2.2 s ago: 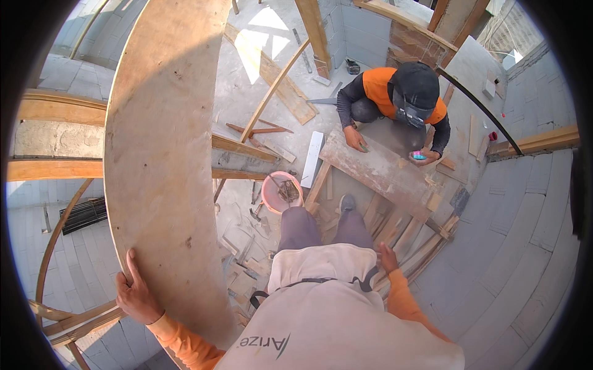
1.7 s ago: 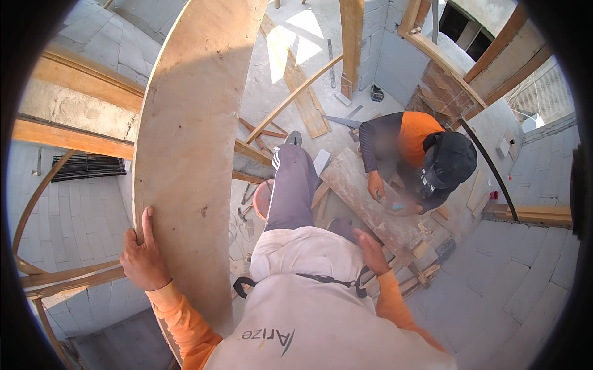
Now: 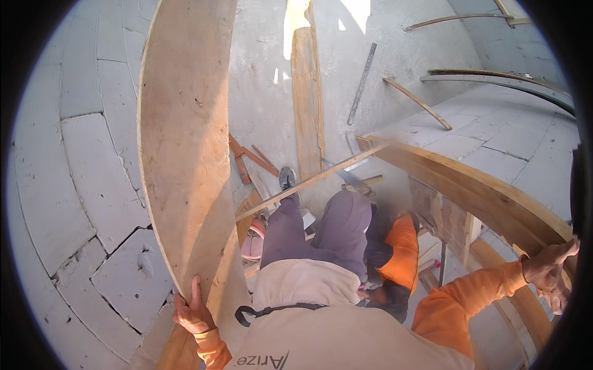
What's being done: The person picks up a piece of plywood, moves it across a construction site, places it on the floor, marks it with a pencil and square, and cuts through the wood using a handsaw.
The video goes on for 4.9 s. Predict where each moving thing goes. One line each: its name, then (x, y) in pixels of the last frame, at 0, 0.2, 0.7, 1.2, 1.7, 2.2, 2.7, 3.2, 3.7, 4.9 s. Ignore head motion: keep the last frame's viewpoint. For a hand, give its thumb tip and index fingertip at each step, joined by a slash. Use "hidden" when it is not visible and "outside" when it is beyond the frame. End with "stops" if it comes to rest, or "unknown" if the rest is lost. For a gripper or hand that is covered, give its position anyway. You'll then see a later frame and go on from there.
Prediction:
plywood board with a broken end: (185, 148) (178, 167) (169, 168) (159, 94) outside outside hidden hidden hidden (294, 8)
left hand: (196, 281)/(192, 302) (193, 279)/(188, 299) (189, 271)/(187, 286) (158, 209)/(152, 242) (124, 80)/(87, 119) outside unknown

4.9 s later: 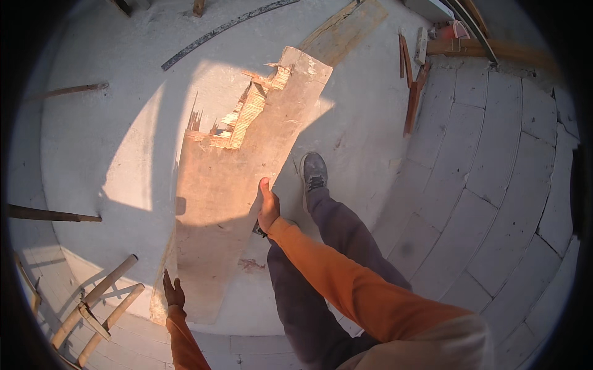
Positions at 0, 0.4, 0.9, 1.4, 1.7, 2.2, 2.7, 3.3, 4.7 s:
plywood board with a broken end: (222, 194) (244, 147) (243, 132) (243, 132) (243, 132) (240, 139) (162, 138) (229, 143) (232, 151)
short reddish wooden batten: (415, 99) (415, 99) (415, 99) (415, 98) (351, 76) (343, 87) (281, 95) (289, 120) (292, 118)
left hand: (177, 279)/(167, 270) (237, 171)/(220, 162) (308, 173)/(296, 164) (290, 139)/(278, 128) (230, 110)/(213, 112) (192, 122)/(197, 136) (107, 161)/(116, 171) (190, 128)/(194, 142) (273, 121)/(273, 113)
right hand: (262, 180)/(261, 184) (277, 136)/(273, 152) (385, 110)/(388, 111) (409, 119)/(412, 123) (365, 99)/(369, 92) (351, 103)/(355, 98) (301, 107)/(300, 97) (295, 122)/(292, 108) (366, 9)/(364, 10)

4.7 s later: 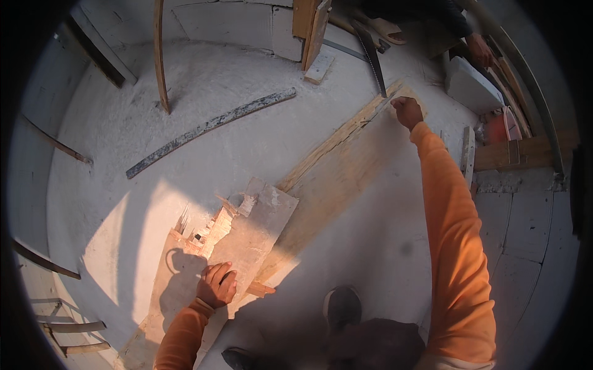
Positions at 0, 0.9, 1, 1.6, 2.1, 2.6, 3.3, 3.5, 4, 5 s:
plywood board with a broken end: (204, 277) (204, 277) (204, 277) (204, 277) (204, 277) (201, 283) (173, 288) (172, 285) (171, 288) (176, 318)
handsaw with a wooden handle: (371, 55) (407, 96) (415, 132) (398, 185) (396, 177) (426, 184) (200, 291) (190, 287) (191, 294) (237, 252)
thin wood splinter: hidden hidden hidden hidden hidden hidden hidden (132, 206) (129, 214) (162, 252)
left hand: (233, 282)/(234, 273) (231, 281)/(233, 271) (231, 280)/(233, 270) (233, 278)/(234, 267) (203, 269)/(191, 257) (179, 281)/(154, 261) (149, 283)/(124, 274) (150, 285)/(126, 275) (150, 290)/(125, 273) (173, 283)/(156, 296)
right hand: (396, 101)/(393, 102) (400, 150)/(396, 147) (392, 189)/(389, 184) (377, 211)/(379, 217) (432, 174)/(433, 164) (468, 217)/(472, 210) (309, 335)/(310, 325) (287, 332)/(290, 324) (282, 326)/(273, 316) (339, 329)/(341, 311)

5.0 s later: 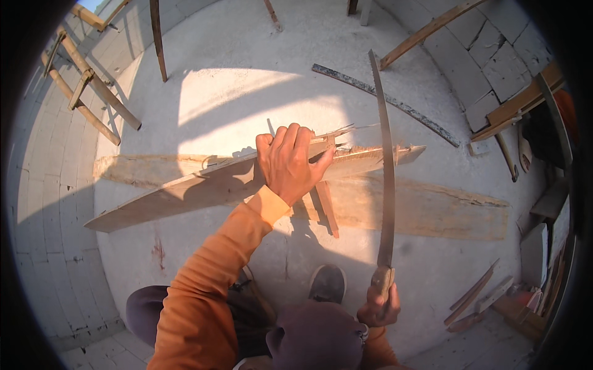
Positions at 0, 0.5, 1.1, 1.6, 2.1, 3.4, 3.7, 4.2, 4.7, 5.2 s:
plywood board with a broken end: (250, 176) (253, 166) (255, 165) (255, 162) (255, 162) (257, 162) (258, 162) (260, 162) (260, 163) (262, 158)
handsaw with a wooden handle: (388, 180) (353, 170) (353, 168) (346, 171) (339, 178) (330, 170) (329, 172) (330, 176) (325, 162) (327, 177)
thin wood splinter: (359, 127) (348, 94) (322, 103) (298, 65) (267, 45) (240, 105) stops
left hand: (327, 149)/(309, 141) (306, 133)/(302, 106) (306, 119)/(299, 96) (286, 81)/(282, 84) (260, 65)/(255, 68) (300, 120)/(303, 91) stops
right hand: (375, 295)/(389, 284) (362, 267)/(375, 251) (354, 256)/(366, 242) (353, 267)/(365, 251) (354, 273)/(364, 254) (338, 243)/(347, 231) (339, 248)/(348, 234) (338, 250)/(347, 237) (336, 236)/(346, 219) (340, 250)/(349, 236)

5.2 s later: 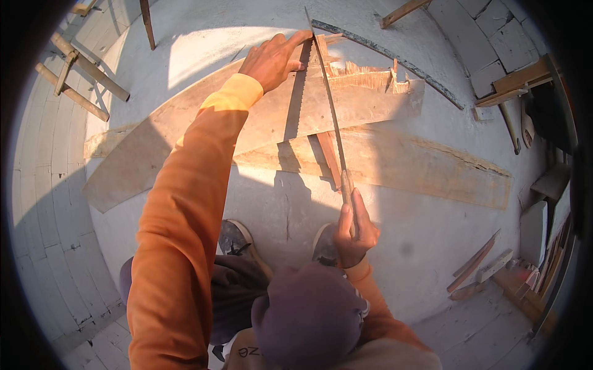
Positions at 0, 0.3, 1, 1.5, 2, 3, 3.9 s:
handsaw with a wooden handle: (335, 122) (333, 125) (328, 81) (328, 66) (338, 94) (337, 108) (338, 97)
left hand: (302, 63)/(307, 35) (302, 62)/(306, 34) (298, 66)/(298, 39) (302, 77)/(297, 50) (302, 77)/(293, 46) stops
right hand: (349, 205)/(358, 189) (345, 209)/(354, 191) (338, 154)/(352, 133) (346, 154)/(361, 130) (350, 182)/(363, 163) (348, 195)/(360, 178) (349, 179)/(361, 159)

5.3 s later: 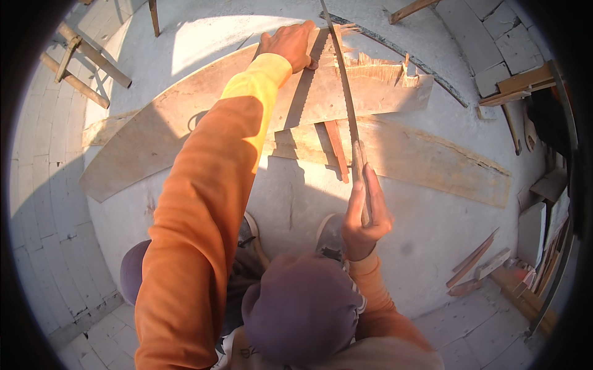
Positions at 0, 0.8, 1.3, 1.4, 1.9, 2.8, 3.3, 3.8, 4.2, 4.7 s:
handsaw with a wooden handle: (348, 100) (346, 111) (349, 121) (348, 92) (348, 71) (346, 106) (350, 90) (350, 85) (350, 82) (346, 114)
right hand: (358, 176)/(369, 157) (363, 193)/(374, 173) (359, 197)/(369, 177) (361, 167)/(371, 148) (365, 145)/(372, 126) (374, 164)/(382, 145) (369, 157)/(375, 137) (367, 147)/(374, 126) (371, 147)/(377, 128) (368, 188)/(376, 169)

